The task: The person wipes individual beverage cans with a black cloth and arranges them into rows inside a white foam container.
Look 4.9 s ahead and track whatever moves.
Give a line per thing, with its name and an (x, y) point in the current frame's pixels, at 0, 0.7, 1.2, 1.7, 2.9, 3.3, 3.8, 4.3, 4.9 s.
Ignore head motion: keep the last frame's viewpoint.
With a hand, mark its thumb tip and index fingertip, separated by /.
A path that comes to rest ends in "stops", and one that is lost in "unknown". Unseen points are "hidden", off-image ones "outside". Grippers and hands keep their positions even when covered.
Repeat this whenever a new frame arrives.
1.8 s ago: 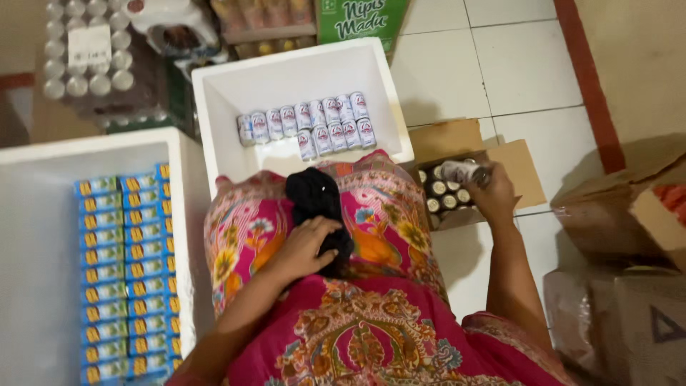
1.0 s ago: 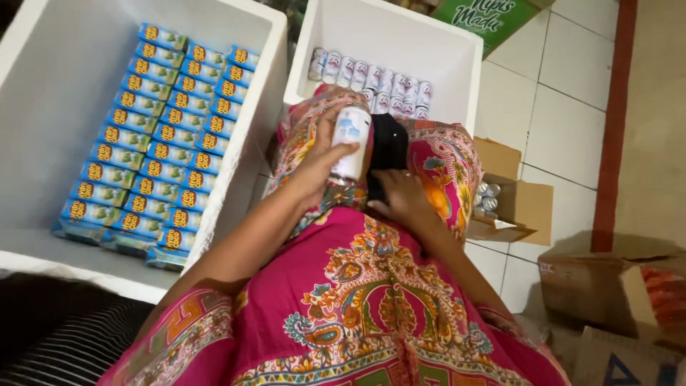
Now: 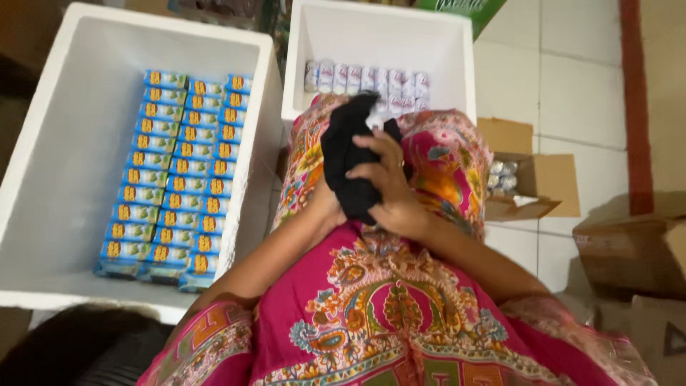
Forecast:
white milk can: (349, 147) (365, 142) (303, 106) (344, 50) hidden hidden hidden (390, 44) (404, 45)
black cloth: (352, 155) (343, 194) (324, 179) hidden outside outside outside outside outside
left hand: (356, 137)/(351, 117) (351, 145)/(348, 125) (279, 98)/(320, 96) (325, 22)/(331, 36) outside/(396, 6) (375, 2)/(386, 7) (383, 12)/(393, 12) (390, 12)/(404, 17) (398, 30)/(406, 39)
right hand: (368, 218)/(348, 179) (360, 195)/(350, 164) (423, 165)/(426, 152) unknown

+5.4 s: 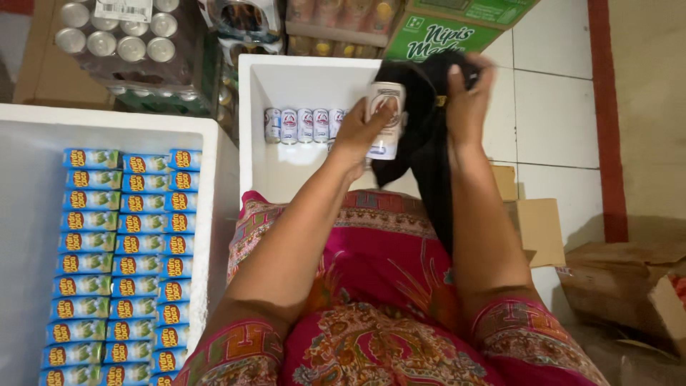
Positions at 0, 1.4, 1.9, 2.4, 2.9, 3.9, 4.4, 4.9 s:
white milk can: (384, 120) (399, 121) (376, 123) hidden hidden hidden (365, 115) (368, 125)
black cloth: (423, 118) (407, 138) (386, 92) (383, 96) (386, 98) (386, 110) (379, 128) (379, 181)
left hand: (392, 104)/(392, 103) (402, 115)/(393, 119) (354, 95)/(378, 103) (350, 88)/(377, 98) (350, 97)/(384, 106) (350, 103)/(376, 107) (351, 91)/(347, 93) (348, 93)/(375, 99)
right hand: (454, 69)/(466, 55) (427, 82)/(424, 98) (406, 106)/(400, 99) (354, 140)/(351, 117) (364, 131)/(361, 127) (372, 127)/(370, 107) (386, 128)/(385, 103) (389, 123)/(385, 105)

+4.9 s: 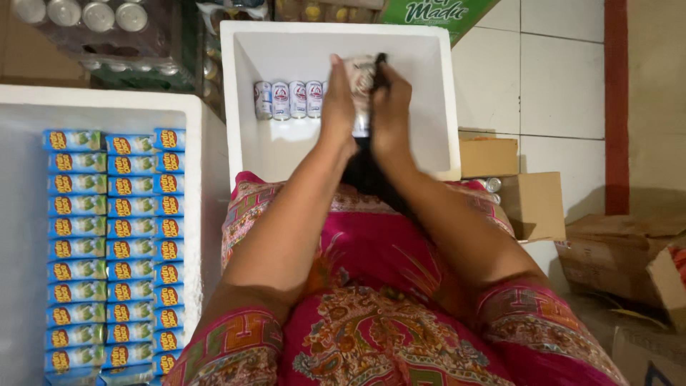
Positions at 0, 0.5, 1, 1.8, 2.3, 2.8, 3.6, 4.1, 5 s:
white milk can: (361, 94) (363, 90) (361, 92) (379, 86) (368, 56) (373, 67) (364, 85) (326, 75) (317, 129)
black cloth: (373, 155) (375, 136) (368, 144) (394, 134) (384, 110) (387, 73) (382, 81) (358, 150) (473, 111)
left hand: (338, 57)/(368, 65) (346, 54)/(373, 60) (342, 59)/(366, 64) (364, 51)/(378, 50) (376, 58)/(360, 15) (374, 71)/(377, 28) (359, 59)/(360, 42) (336, 64)/(307, 46) (326, 130)/(311, 126)
right hand: (384, 92)/(380, 71) (383, 94)/(389, 67) (381, 99)/(388, 71) (410, 64)/(401, 51) (394, 92)/(396, 58) (393, 97)/(386, 62) (390, 74)/(375, 56) (366, 148)/(363, 119) (489, 104)/(490, 72)

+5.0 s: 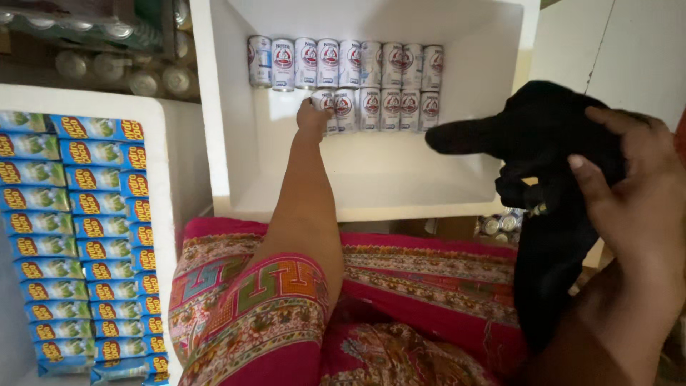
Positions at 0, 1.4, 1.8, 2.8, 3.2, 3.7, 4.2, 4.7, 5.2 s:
black cloth: (552, 166) (353, 237) (355, 236) (402, 255) outside outside outside outside (445, 380)
white milk can: hidden hidden hidden (580, 247) outside outside outside outside outside
left hand: (337, 111)/(317, 101) (293, 260)/(295, 192) (293, 220)/(307, 183) (368, 263)/(339, 194) (569, 383)/(591, 354) outside/(467, 372) outside outside outside
right hand: (580, 163)/(597, 115) (550, 227)/(564, 216) (495, 198)/(494, 195) (559, 270)/(594, 263) outside outside outside outside outside/(486, 348)

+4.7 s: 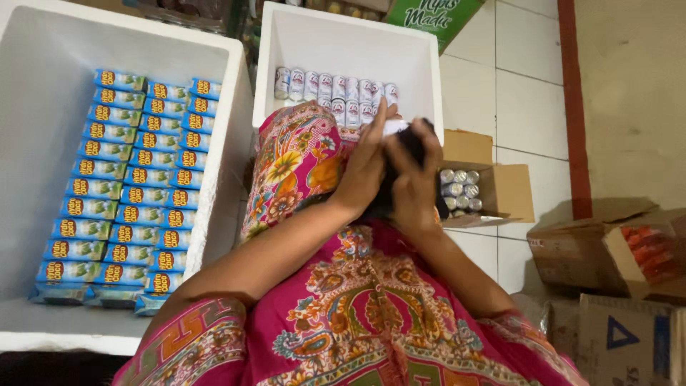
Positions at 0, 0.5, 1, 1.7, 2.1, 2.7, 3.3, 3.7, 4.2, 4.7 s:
black cloth: (402, 166) (397, 151) (383, 154) (385, 155) (389, 142) (397, 145) (383, 158) (395, 162) (410, 148) (399, 148)
white milk can: (392, 134) (385, 141) (383, 138) (380, 135) (375, 122) (376, 150) (363, 140) (381, 134) (385, 164) (365, 141)
left hand: (392, 144)/(390, 105) (383, 142)/(390, 118) (370, 134)/(377, 111) (381, 140)/(388, 111) (370, 124)/(374, 96) (373, 127)/(376, 104) (362, 125)/(360, 100) (380, 127)/(377, 96) (398, 147)/(405, 119) (370, 125)/(373, 99)
right hand: (404, 181)/(398, 144) (411, 127)/(413, 109) (383, 149)/(390, 128) (409, 121)/(404, 125) (406, 127)/(409, 96) (411, 126)/(403, 105) (405, 153)/(397, 128) (411, 159)/(397, 134) (419, 131)/(416, 135) (394, 179)/(397, 142)

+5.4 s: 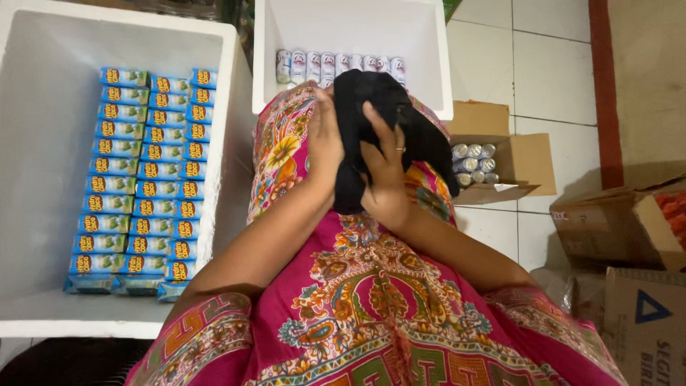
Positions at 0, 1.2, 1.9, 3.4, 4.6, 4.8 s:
black cloth: (377, 129) (393, 154) (390, 137) (422, 127) (411, 128) (372, 123)
white milk can: hidden (369, 119) (370, 148) (387, 158) (379, 151) (353, 148)
left hand: (325, 103)/(354, 95) (363, 104)/(356, 72) (388, 132)/(388, 111) (401, 135)/(407, 127) (393, 124)/(397, 126) (360, 102)/(364, 90)
right hand: (358, 165)/(358, 153) (391, 147)/(395, 118) (393, 119)/(398, 112) (410, 141)/(405, 129) (407, 143)/(406, 127) (372, 173)/(366, 150)

